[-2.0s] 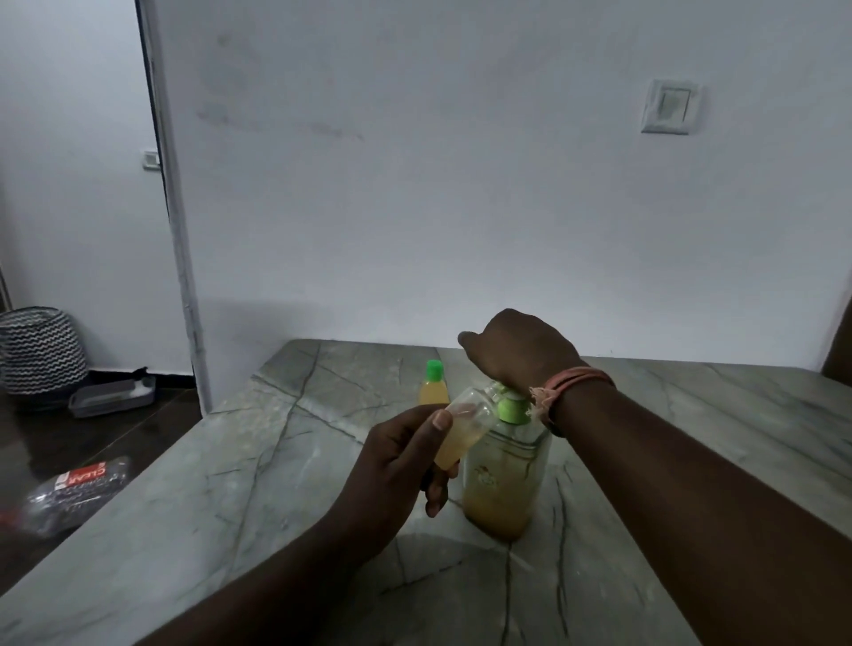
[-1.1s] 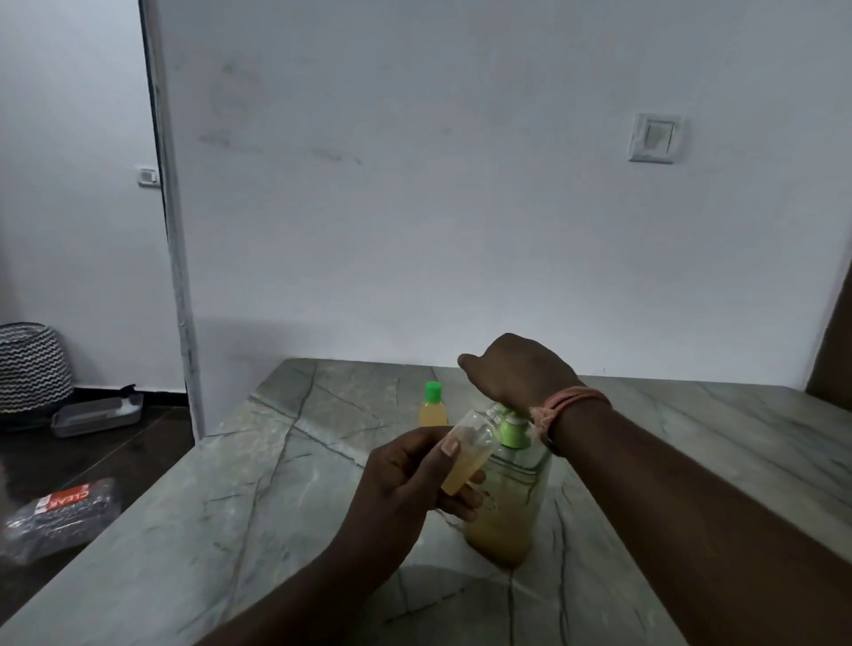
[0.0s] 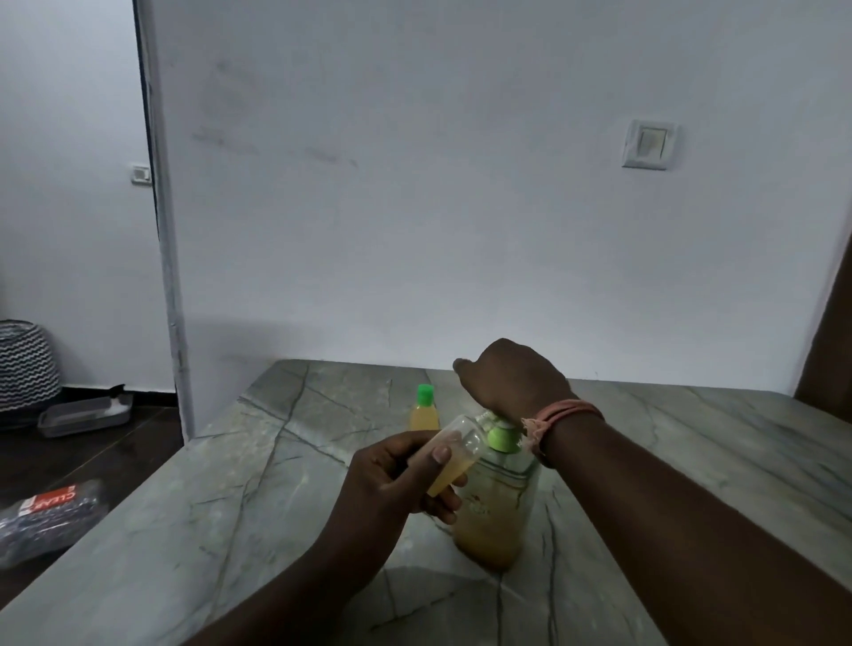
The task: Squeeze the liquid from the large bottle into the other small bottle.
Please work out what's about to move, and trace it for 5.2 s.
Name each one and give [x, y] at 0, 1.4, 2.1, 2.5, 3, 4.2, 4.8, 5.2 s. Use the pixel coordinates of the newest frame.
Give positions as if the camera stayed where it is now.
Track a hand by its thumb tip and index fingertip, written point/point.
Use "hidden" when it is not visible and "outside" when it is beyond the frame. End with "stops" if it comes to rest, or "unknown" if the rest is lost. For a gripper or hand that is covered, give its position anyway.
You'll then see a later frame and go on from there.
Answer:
left hand: [444, 448]/[462, 438] [442, 449]/[462, 439] [475, 482]/[479, 436] [473, 467]/[481, 439] [472, 472]/[479, 438] [475, 468]/[477, 431] [465, 468]/[477, 437] [462, 470]/[475, 442]
right hand: [465, 358]/[486, 383] [465, 367]/[484, 388] [462, 368]/[483, 387] [456, 364]/[480, 388] [460, 363]/[485, 388] [459, 357]/[486, 383] [459, 368]/[482, 390] [456, 376]/[479, 392]

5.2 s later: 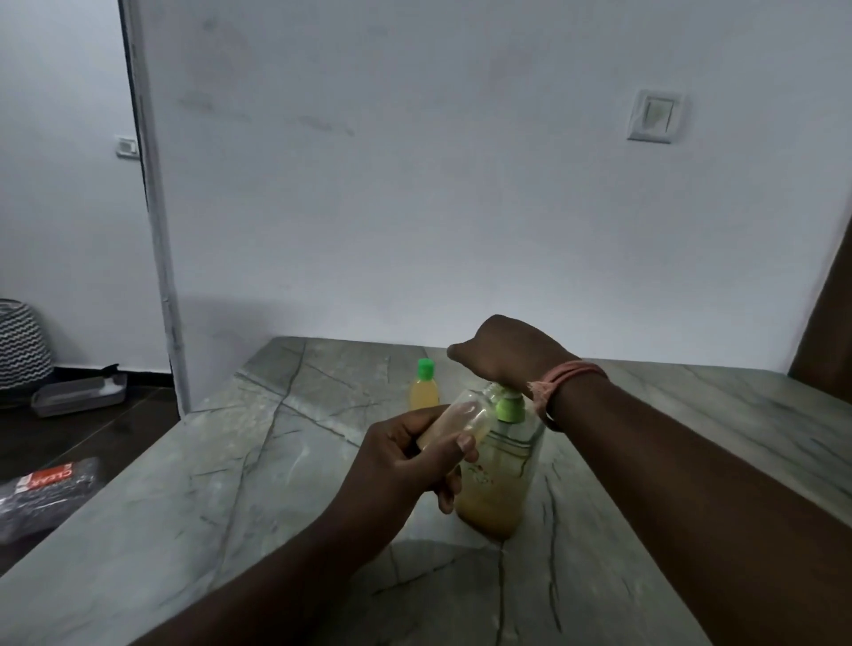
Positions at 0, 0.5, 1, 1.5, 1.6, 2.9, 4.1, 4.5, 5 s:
right hand: [459, 349]/[482, 365] [464, 339]/[485, 364] [466, 338]/[486, 358] [462, 331]/[486, 353] [459, 336]/[482, 351] [462, 338]/[487, 361] [457, 330]/[485, 346] stops

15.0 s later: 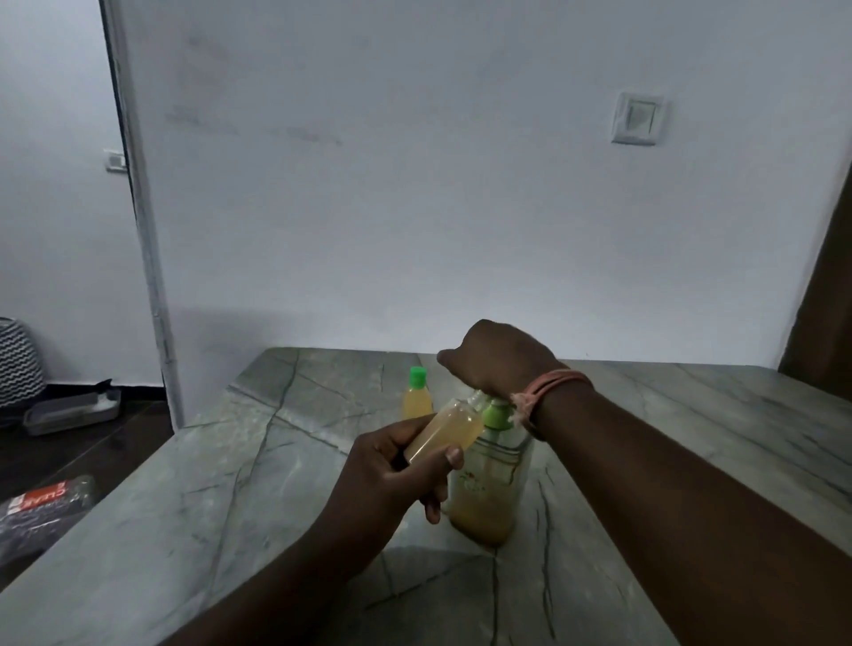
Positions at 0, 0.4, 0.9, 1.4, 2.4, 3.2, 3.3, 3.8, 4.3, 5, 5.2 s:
right hand: [451, 353]/[472, 370] [448, 344]/[474, 365] [450, 344]/[473, 363] [454, 348]/[475, 366] [450, 347]/[474, 366] [452, 334]/[477, 358] [455, 341]/[479, 363] [455, 342]/[479, 363] [461, 340]/[480, 358] [450, 340]/[476, 355] [451, 339]/[476, 363]

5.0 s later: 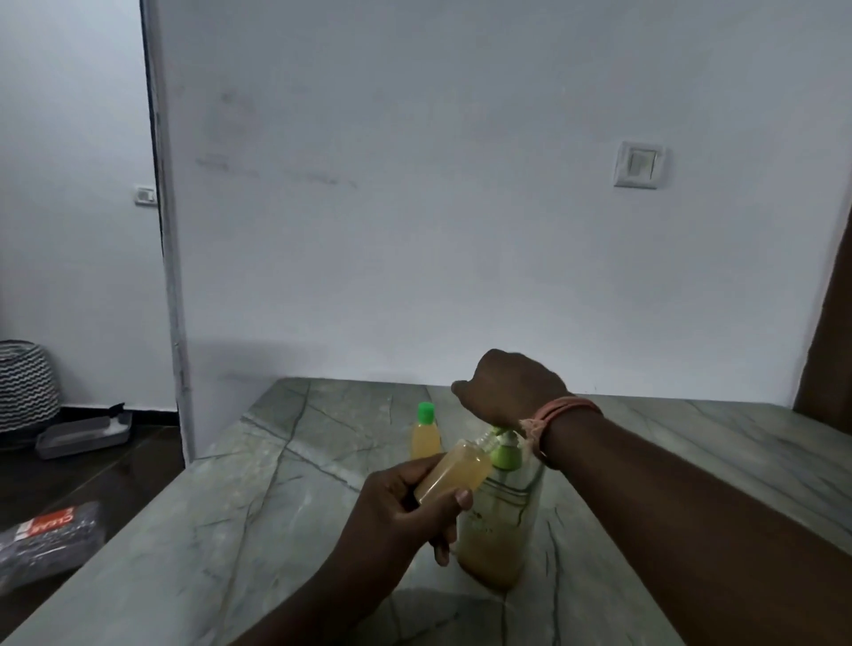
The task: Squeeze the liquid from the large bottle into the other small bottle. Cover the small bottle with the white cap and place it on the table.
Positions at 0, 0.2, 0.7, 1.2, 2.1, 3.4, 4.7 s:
small clear uncapped bottle: [453, 477] [455, 477] [454, 475] [456, 476] [454, 476] [453, 477] [339, 425]
left hand: [473, 496]/[473, 469] [469, 494]/[471, 471] [470, 496]/[470, 474] [471, 496]/[469, 465] [471, 497]/[467, 458] [468, 498]/[471, 469] [352, 436]/[339, 413]
right hand: [460, 379]/[485, 394] [461, 378]/[485, 402] [463, 376]/[486, 399] [465, 380]/[486, 405] [463, 381]/[486, 405] [461, 378]/[486, 399] [377, 482]/[384, 454]

